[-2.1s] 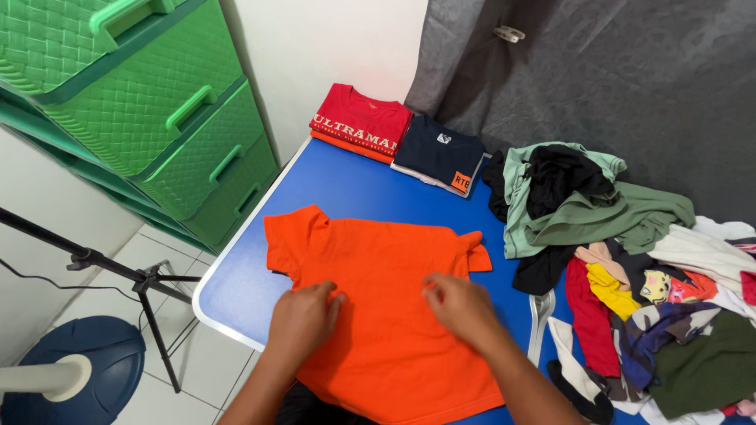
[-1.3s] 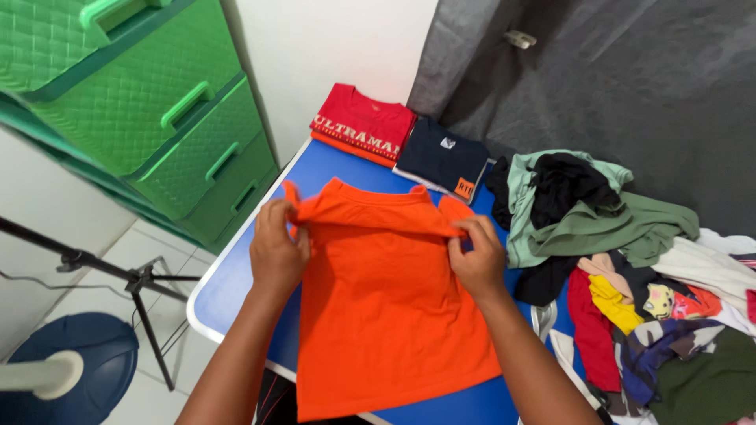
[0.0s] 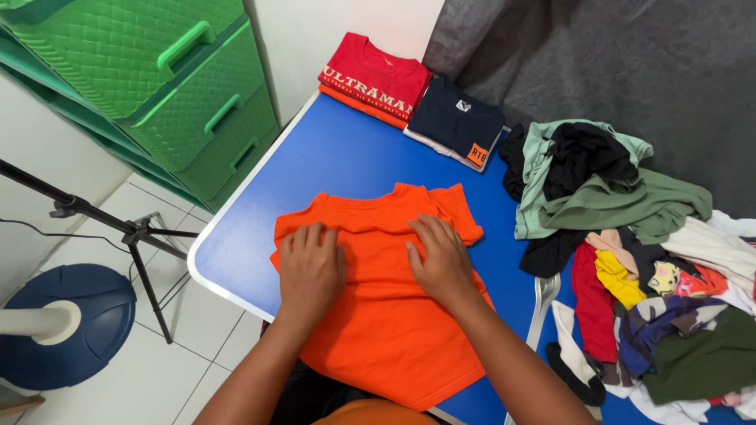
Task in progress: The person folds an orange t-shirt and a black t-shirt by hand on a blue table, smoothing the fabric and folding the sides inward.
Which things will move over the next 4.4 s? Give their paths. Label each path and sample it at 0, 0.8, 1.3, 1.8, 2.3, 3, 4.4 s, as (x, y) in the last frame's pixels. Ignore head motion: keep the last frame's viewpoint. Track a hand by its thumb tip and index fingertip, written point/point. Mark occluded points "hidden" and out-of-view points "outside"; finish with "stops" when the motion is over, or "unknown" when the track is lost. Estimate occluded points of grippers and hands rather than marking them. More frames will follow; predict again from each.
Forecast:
orange t-shirt: (380, 289) (374, 278) (383, 285) (383, 276) (376, 257) (369, 269) (386, 279)
left hand: (339, 247)/(331, 233) (334, 225)/(304, 195) (340, 238)/(317, 210) (387, 184)/(391, 176) (384, 151)/(381, 152) (410, 203)/(396, 169) (310, 206)/(300, 209)
right hand: (409, 245)/(412, 224) (404, 241)/(425, 206) (451, 229)/(454, 216) (461, 200)/(465, 183) (463, 161)/(467, 161) (429, 226)/(440, 213) (327, 213)/(329, 178)

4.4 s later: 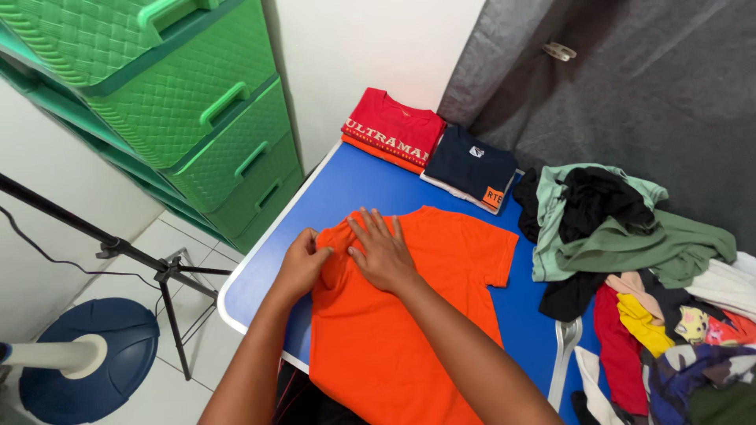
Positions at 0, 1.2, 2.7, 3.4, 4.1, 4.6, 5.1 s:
orange t-shirt: (408, 316) (399, 311) (395, 316) (371, 298) (390, 307) (395, 314) (388, 314)
left hand: (333, 244)/(323, 246) (372, 276)/(361, 240) (366, 317)/(338, 280) (349, 252)/(340, 221) (368, 307)/(338, 268) (365, 315)/(334, 271) (375, 276)/(362, 242)
right hand: (349, 250)/(351, 216) (383, 273)/(400, 242) (435, 284)/(425, 270) (376, 334)/(388, 291) (442, 276)/(445, 255) (454, 308)/(470, 275) (393, 278)/(414, 244)

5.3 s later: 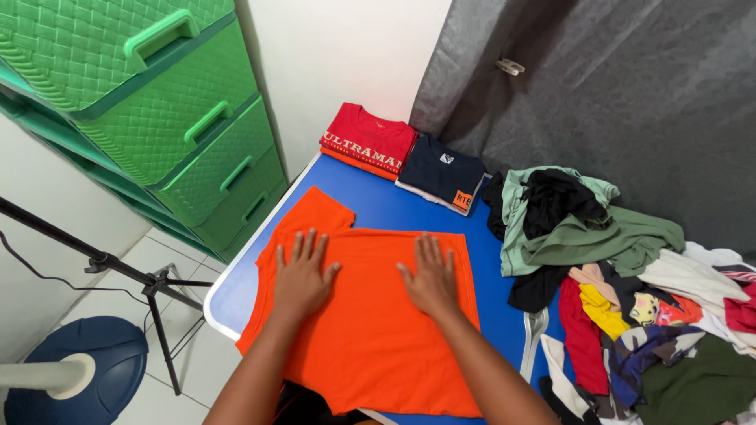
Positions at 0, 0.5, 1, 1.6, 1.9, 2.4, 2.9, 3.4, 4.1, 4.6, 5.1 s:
orange t-shirt: (364, 313) (364, 313) (364, 313) (364, 313) (364, 313) (364, 313) (364, 313) (365, 318) (367, 313) (368, 329) (369, 327)
left hand: (337, 263)/(322, 234) (335, 264)/(325, 239) (327, 263)/(322, 243) (326, 273)/(316, 243) (328, 281)/(321, 251) (317, 270)/(318, 252) (327, 284)/(321, 255) (296, 247)/(296, 235) (293, 230)/(284, 226) (281, 275)/(274, 270) (293, 272)/(282, 253)
right hand: (399, 266)/(419, 237) (418, 264)/(432, 239) (420, 264)/(431, 240) (416, 266)/(427, 241) (413, 272)/(419, 248) (414, 272)/(419, 250) (414, 273)/(419, 250) (431, 254)/(432, 246) (452, 245)/(451, 240) (460, 284)/(460, 279) (458, 296)/(456, 288)

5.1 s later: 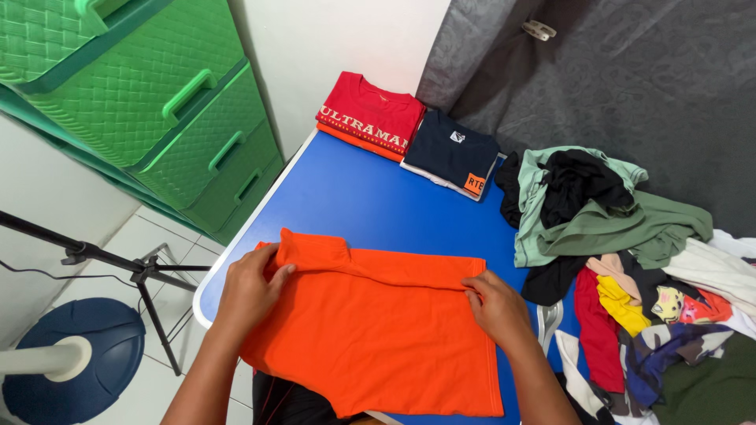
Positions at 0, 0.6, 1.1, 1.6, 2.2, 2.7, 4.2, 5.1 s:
left hand: (290, 267)/(278, 247) (300, 277)/(300, 245) (379, 294)/(376, 258) (355, 296)/(353, 270) (287, 272)/(273, 256) (287, 277)/(274, 263) (321, 287)/(322, 256) (322, 285)/(334, 264)
right hand: (468, 291)/(466, 282) (437, 281)/(435, 260) (408, 286)/(418, 253) (439, 279)/(456, 248) (413, 292)/(424, 257) (415, 293)/(424, 257) (459, 289)/(443, 263) (471, 287)/(455, 267)

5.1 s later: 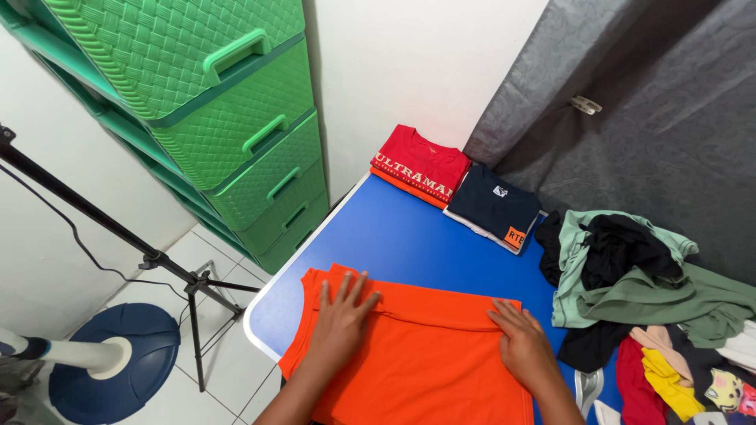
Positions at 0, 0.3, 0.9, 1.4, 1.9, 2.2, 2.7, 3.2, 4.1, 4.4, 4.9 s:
left hand: (364, 313)/(377, 293) (383, 311)/(385, 300) (379, 309)/(383, 297) (375, 311)/(386, 291) (379, 313)/(387, 298) (370, 314)/(385, 297) (396, 327)/(403, 299) (447, 341)/(446, 300) (432, 330)/(438, 308) (423, 315)/(430, 309) (434, 313)/(430, 308)
right hand: (506, 334)/(491, 312) (504, 318)/(503, 307) (511, 319)/(510, 312) (516, 319)/(511, 310) (516, 318)/(510, 311) (518, 327)/(510, 321) (501, 327)/(496, 308) (452, 328)/(454, 297) (464, 333)/(462, 317) (470, 321)/(470, 316) (467, 317)/(470, 310)

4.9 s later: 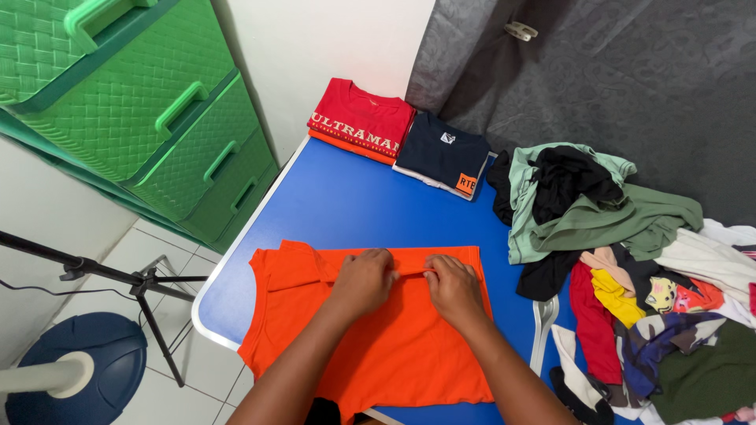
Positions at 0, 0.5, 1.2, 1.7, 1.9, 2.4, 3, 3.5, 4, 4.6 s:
left hand: (391, 274)/(387, 269) (377, 282)/(386, 268) (403, 299)/(392, 255) (384, 291)/(358, 248) (368, 289)/(347, 247) (292, 267)/(279, 234) (283, 282)/(265, 259) (270, 287)/(280, 276) (272, 290)/(289, 275) (276, 281)/(267, 280)
right hand: (426, 272)/(428, 264) (427, 280)/(424, 273) (406, 279)/(419, 245) (430, 275)/(456, 244) (430, 275)/(455, 244) (427, 275)/(452, 244) (331, 285)/(322, 276) (339, 276)/(337, 266) (333, 270)/(337, 261) (334, 272)/(344, 257)

